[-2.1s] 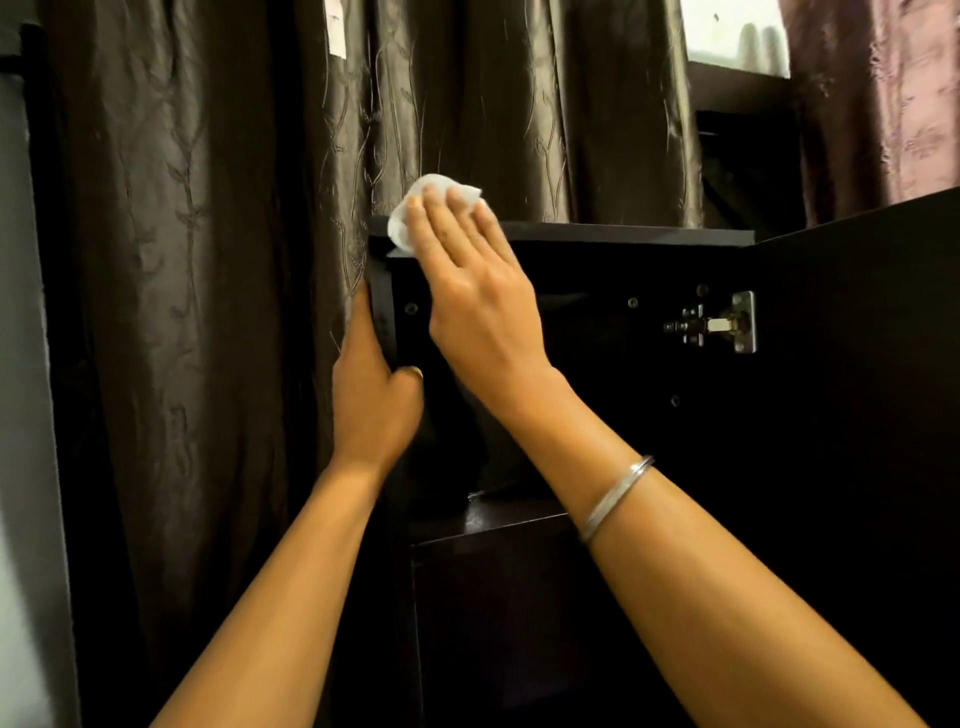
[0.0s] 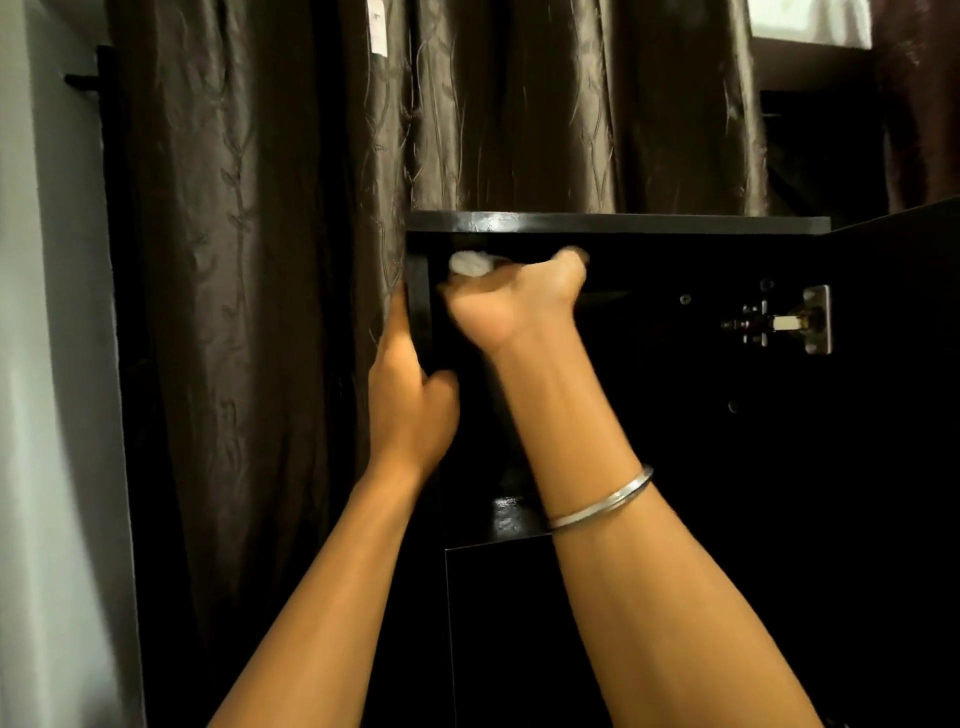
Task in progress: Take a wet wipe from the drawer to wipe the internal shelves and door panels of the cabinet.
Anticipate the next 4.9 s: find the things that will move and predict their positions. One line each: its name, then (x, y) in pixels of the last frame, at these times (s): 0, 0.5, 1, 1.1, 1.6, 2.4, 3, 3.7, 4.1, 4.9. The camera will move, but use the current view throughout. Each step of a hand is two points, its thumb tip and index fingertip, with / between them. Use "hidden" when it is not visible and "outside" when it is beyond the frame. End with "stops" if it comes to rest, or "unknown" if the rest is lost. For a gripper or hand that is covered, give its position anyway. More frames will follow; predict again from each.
white wet wipe: hidden hidden (457, 364) (506, 323) (576, 302) (693, 389) (702, 479) (641, 504) (471, 532) (710, 538)
left hand: (446, 361)/(420, 273) (456, 360)/(427, 268) (446, 393)/(412, 275) (447, 397)/(411, 275) (445, 392)/(410, 278) (445, 382)/(409, 274) (443, 384)/(408, 280) (451, 411)/(406, 330) (451, 439)/(411, 397) (446, 487)/(413, 453)

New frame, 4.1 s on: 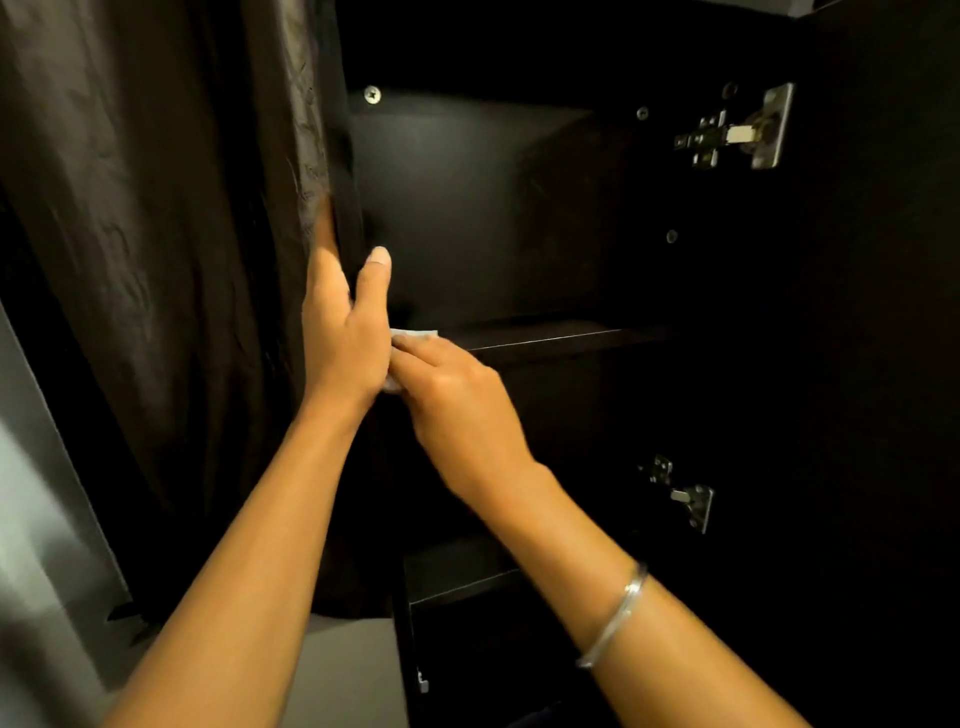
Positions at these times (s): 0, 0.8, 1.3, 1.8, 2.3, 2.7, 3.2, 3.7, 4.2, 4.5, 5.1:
white wet wipe: (405, 345) (630, 354) (443, 381) (620, 355) (511, 432) (411, 503) (428, 498) (417, 560) (410, 483) (397, 460) (409, 464)
left hand: (379, 248)/(331, 204) (376, 300)/(339, 270) (375, 344)/(350, 321) (374, 356)/(345, 329) (362, 356)/(339, 327) (364, 354)/(328, 330) (367, 358)/(335, 334) (370, 355)/(337, 333) (367, 359)/(337, 337) (367, 360)/(332, 340) (416, 494)/(374, 467)
right hand: (402, 380)/(385, 350) (648, 358)/(641, 355) (445, 393)/(437, 383) (619, 368)/(625, 363) (393, 411)/(387, 389) (418, 493)/(404, 487) (394, 540)/(386, 494) (413, 579)/(398, 553) (398, 495)/(380, 488) (400, 444)/(388, 437) (446, 488)/(412, 459)

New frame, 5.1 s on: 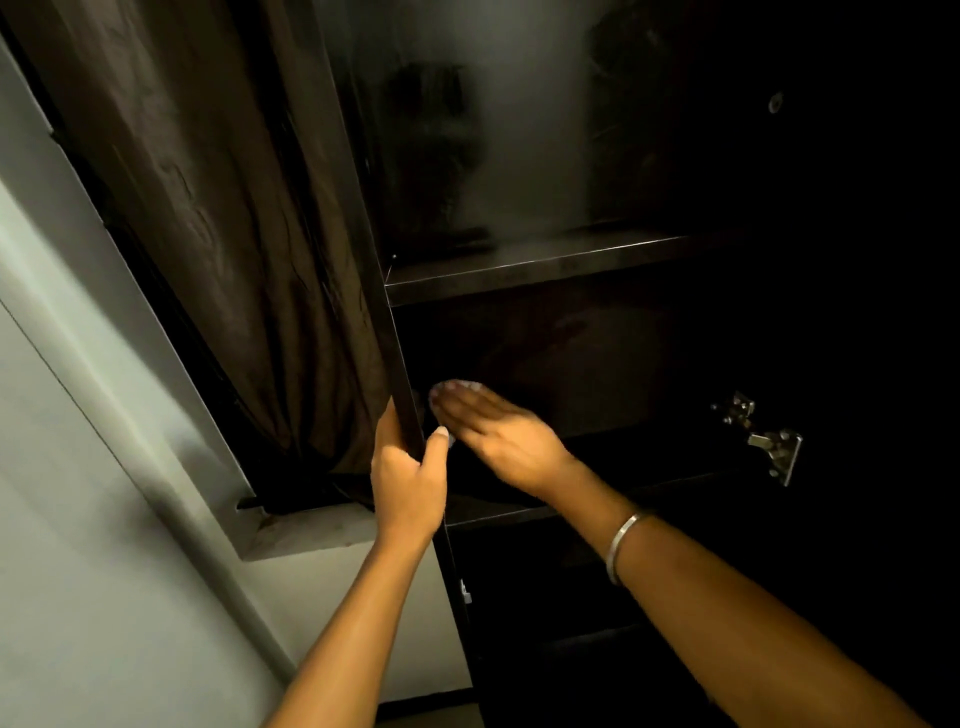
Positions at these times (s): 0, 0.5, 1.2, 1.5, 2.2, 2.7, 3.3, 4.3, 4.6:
white wet wipe: (449, 393) (480, 442) (521, 371) (654, 289) (705, 347) (677, 315) (581, 359) (593, 419) (553, 436)
left hand: (444, 423)/(410, 395) (445, 429)/(408, 394) (424, 330)/(344, 283) (414, 332)/(346, 282) (402, 346)/(352, 291) (402, 346)/(352, 289) (403, 347)/(352, 293) stops
right hand: (486, 418)/(451, 388) (499, 447)/(478, 437) (571, 362)/(560, 338) (592, 329)/(639, 298) (665, 288)/(688, 328) (618, 308)/(675, 333) (507, 367)/(569, 382) (533, 409)/(550, 424) (461, 482)/(461, 469)

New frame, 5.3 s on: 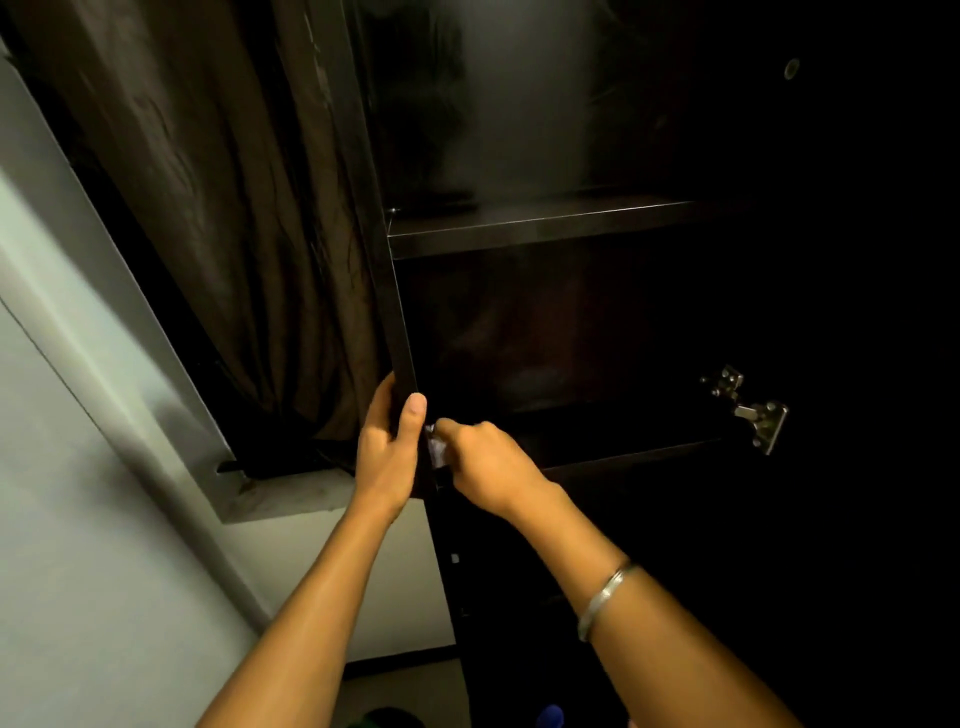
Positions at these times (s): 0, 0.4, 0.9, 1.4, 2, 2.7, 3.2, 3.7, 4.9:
white wet wipe: (437, 447) (544, 444) (569, 418) (513, 447) (686, 407) (616, 407) (644, 431) (489, 436) (461, 532)
left hand: (420, 391)/(409, 372) (420, 388)/(410, 373) (432, 399)/(401, 380) (439, 406)/(407, 389) (433, 410)/(401, 394) (438, 409)/(402, 388) (436, 406)/(400, 391) (436, 407)/(406, 397) (418, 435)/(416, 417)
right hand: (458, 461)/(441, 440) (560, 462)/(546, 460) (583, 440)/(582, 433) (510, 484)/(513, 447) (640, 425)/(688, 427) (567, 435)/(580, 419) (647, 453)/(645, 450) (509, 458)/(510, 445) (458, 526)/(458, 530)

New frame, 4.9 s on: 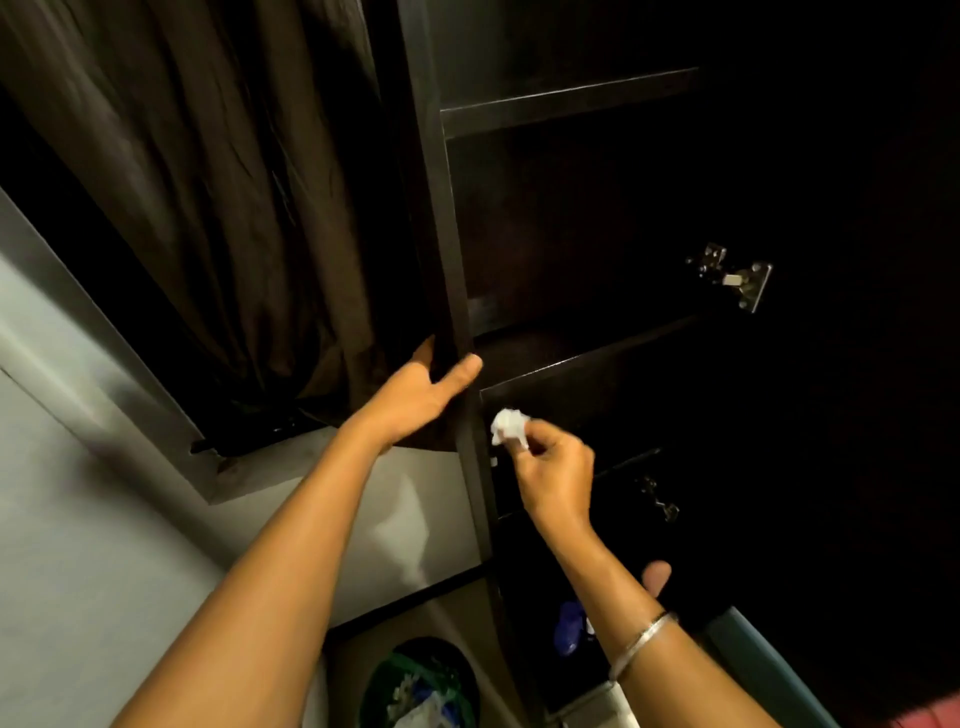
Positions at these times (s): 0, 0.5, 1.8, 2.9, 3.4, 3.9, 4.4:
white wet wipe: (510, 428) (448, 277) outside (438, 249) (475, 402) (486, 447) (554, 418)
left hand: (461, 341)/(437, 336) (404, 347)/(418, 356) (408, 109)/(389, 58) (372, 258)/(413, 259) (428, 352)/(450, 355) (445, 390)/(461, 408) (430, 397)/(445, 399)
right hand: (507, 423)/(506, 427) (449, 288)/(446, 281) outside (460, 267)/(453, 266) (495, 431)/(485, 427) (509, 460)/(499, 455) (552, 424)/(546, 415)

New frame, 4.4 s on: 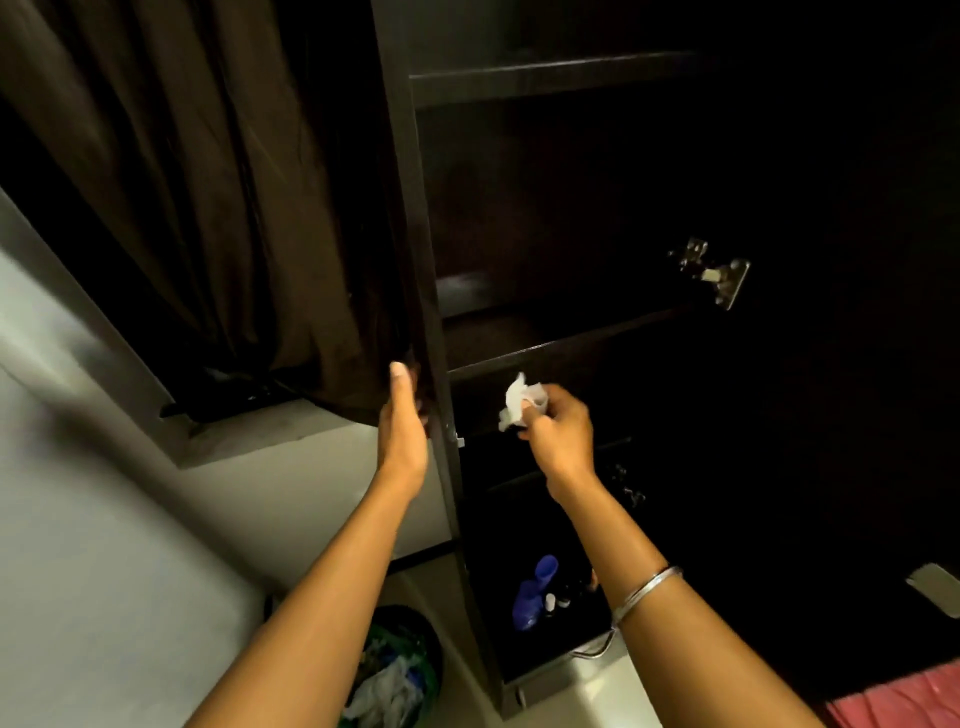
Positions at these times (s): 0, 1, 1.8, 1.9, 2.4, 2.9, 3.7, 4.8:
white wet wipe: (522, 401) (524, 423) (530, 422) (536, 414) (565, 379) (493, 373) (604, 361) (440, 387)
left hand: (396, 372)/(414, 375) (471, 466)/(458, 451) (463, 471)/(463, 496) (463, 472)/(464, 501) stops
right hand: (520, 406)/(514, 397) (535, 424)/(534, 419) (513, 454)/(510, 443) (462, 484)/(450, 468) (570, 371)/(570, 366) (506, 364)/(505, 348) (608, 366)/(607, 361) (460, 393)/(445, 374)

